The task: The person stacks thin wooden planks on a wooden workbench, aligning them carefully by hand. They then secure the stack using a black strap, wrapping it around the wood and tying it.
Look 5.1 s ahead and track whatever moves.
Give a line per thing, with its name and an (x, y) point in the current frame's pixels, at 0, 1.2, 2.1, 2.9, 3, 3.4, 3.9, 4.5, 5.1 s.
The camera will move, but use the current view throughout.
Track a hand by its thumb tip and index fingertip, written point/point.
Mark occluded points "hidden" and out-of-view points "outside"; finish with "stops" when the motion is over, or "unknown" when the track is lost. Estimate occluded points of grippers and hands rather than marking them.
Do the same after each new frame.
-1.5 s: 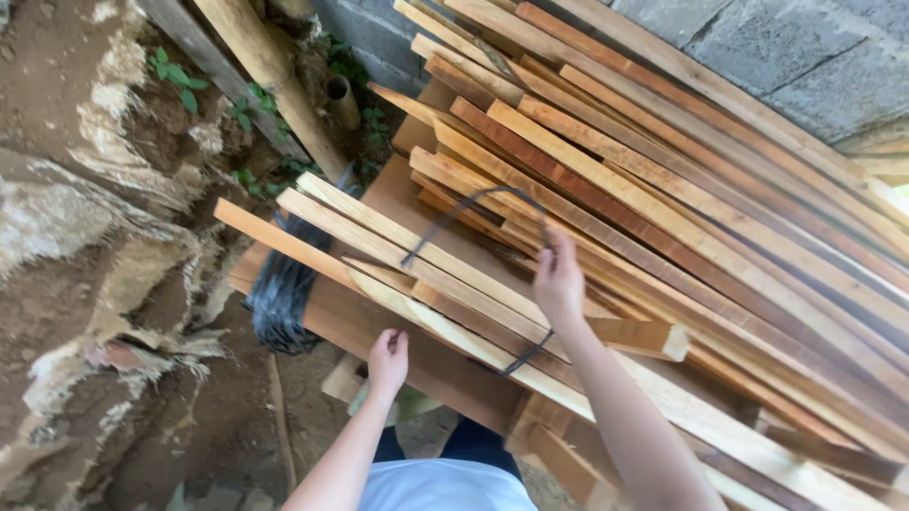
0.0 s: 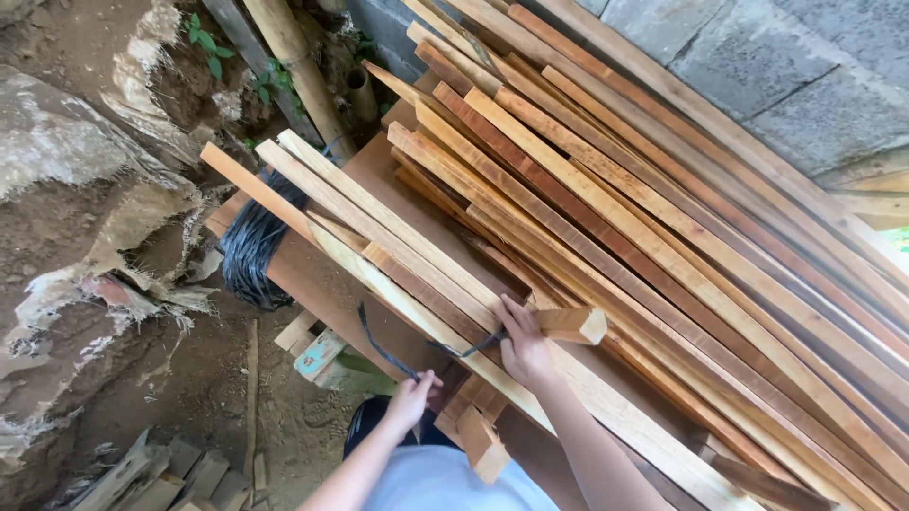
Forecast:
black strap: (457, 353) (530, 223) (502, 253) (508, 259) (503, 260) (504, 259) (504, 265) (511, 285) (497, 300)
left hand: (429, 374)/(441, 387) (471, 303)/(479, 322) (494, 295)/(483, 305) (511, 252)/(512, 261) (507, 247)/(515, 257) (501, 244)/(509, 252) (512, 262)/(507, 258) (526, 244)/(521, 273) (553, 223)/(548, 246)
right hand: (508, 338)/(497, 305) (545, 240)/(527, 244) (509, 280)/(500, 277) (508, 266)/(506, 274) (508, 277)/(507, 284) (528, 270)/(525, 261) (506, 278)/(500, 275) (504, 285)/(498, 283) (507, 283)/(505, 296)

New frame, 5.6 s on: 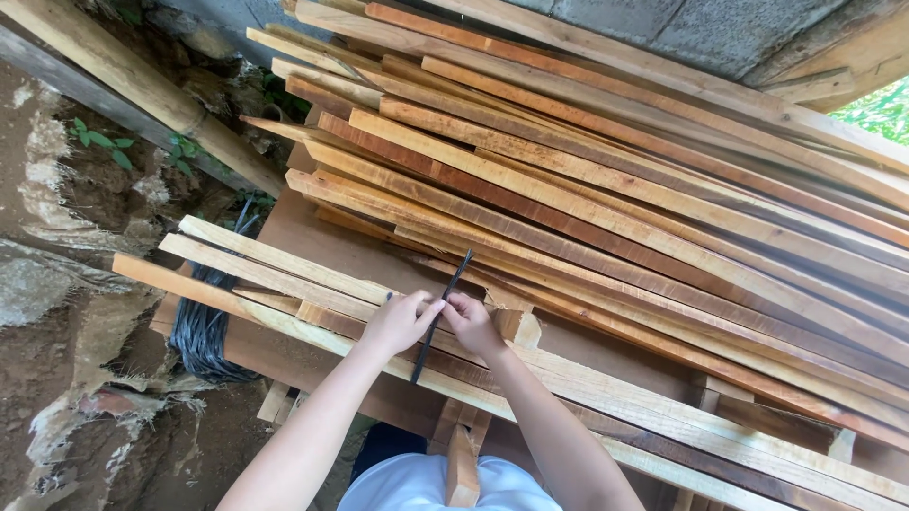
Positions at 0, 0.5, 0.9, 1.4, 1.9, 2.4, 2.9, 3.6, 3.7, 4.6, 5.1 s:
black strap: (438, 312) (429, 318) (424, 310) (414, 311) (419, 314) (404, 302) (414, 303) (408, 307) (415, 305) (423, 327) (425, 323)
left hand: (436, 304)/(430, 300) (411, 332)/(410, 337) (426, 321)/(425, 318) (411, 323)/(416, 310) (427, 333)/(432, 331) (412, 308)/(422, 309) (420, 320)/(427, 314) (419, 315)/(429, 316) (422, 320)/(428, 317) (432, 299)/(431, 308) (409, 322)/(409, 318)
right hand: (438, 307)/(439, 319) (426, 310)/(430, 318) (430, 310)/(422, 310) (425, 313)/(421, 316) (417, 295)/(410, 298) (430, 314)/(421, 301) (417, 299)/(416, 301) (423, 310)/(421, 308) (432, 310)/(426, 308) (433, 312)/(431, 321) (429, 304)/(430, 318)

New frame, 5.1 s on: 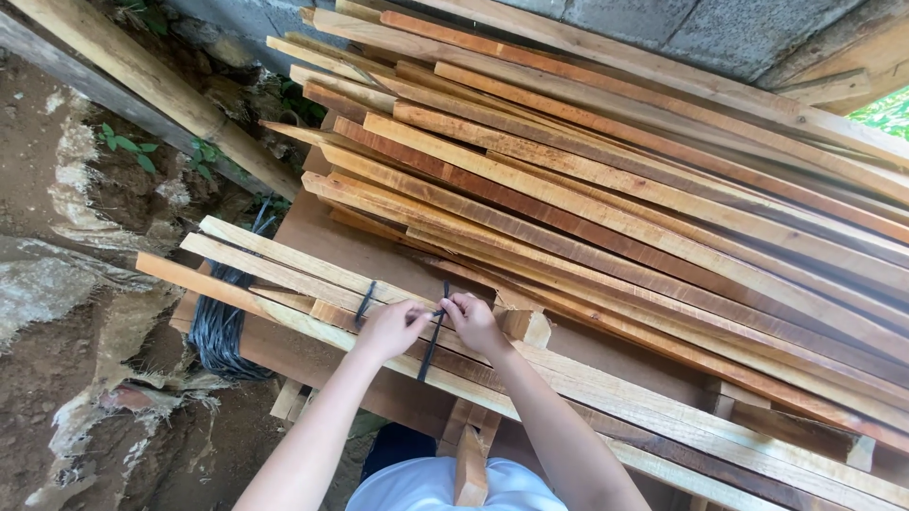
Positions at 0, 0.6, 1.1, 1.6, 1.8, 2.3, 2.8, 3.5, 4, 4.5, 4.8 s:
black strap: (439, 321) (437, 320) (436, 323) (446, 319) (452, 307) (436, 328) (452, 309) (448, 318) (447, 326) stops
left hand: (423, 319)/(423, 315) (441, 312)/(440, 314) (440, 313)/(440, 313) (449, 310)/(444, 324) (450, 307)/(446, 325) (424, 281)/(444, 302) (443, 308)/(443, 323) (443, 322)/(437, 340) (454, 317)/(450, 322) stops
right hand: (443, 302)/(444, 316) (439, 310)/(443, 305) (449, 320)/(445, 317) (458, 295)/(450, 307) (462, 285)/(455, 300) (457, 279)/(448, 289) (462, 277)/(453, 289) (450, 291)/(444, 301) (455, 283)/(448, 294) (457, 298)/(459, 311) (453, 302)/(451, 306)

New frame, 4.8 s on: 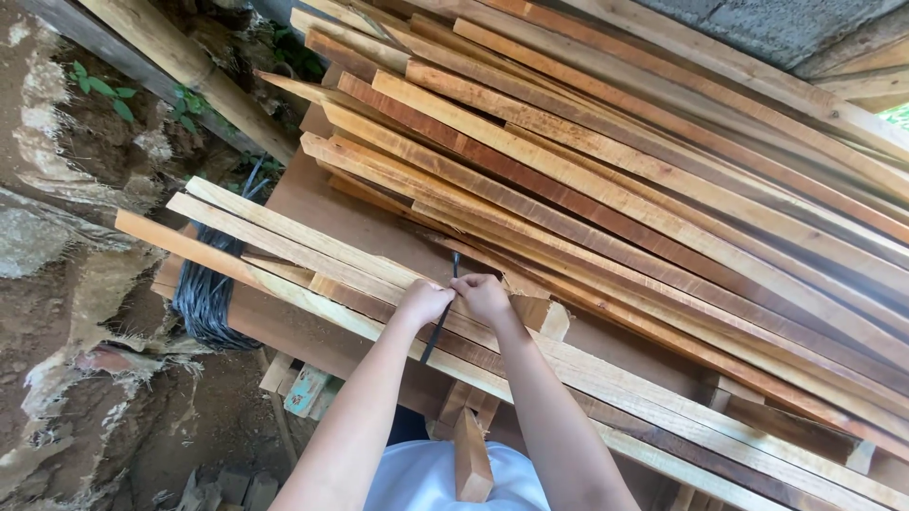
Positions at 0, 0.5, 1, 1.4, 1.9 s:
black strap: (446, 309) (451, 296) (452, 292) (450, 294) (446, 298)
left hand: (454, 295)/(450, 304) (457, 300)/(453, 313) (453, 295)/(448, 310) (450, 300)/(445, 321) (442, 304)/(437, 322)
right hand: (454, 284)/(451, 288) (452, 262)/(444, 272) (450, 269)/(446, 275) (452, 265)/(446, 270) (460, 256)/(452, 265)

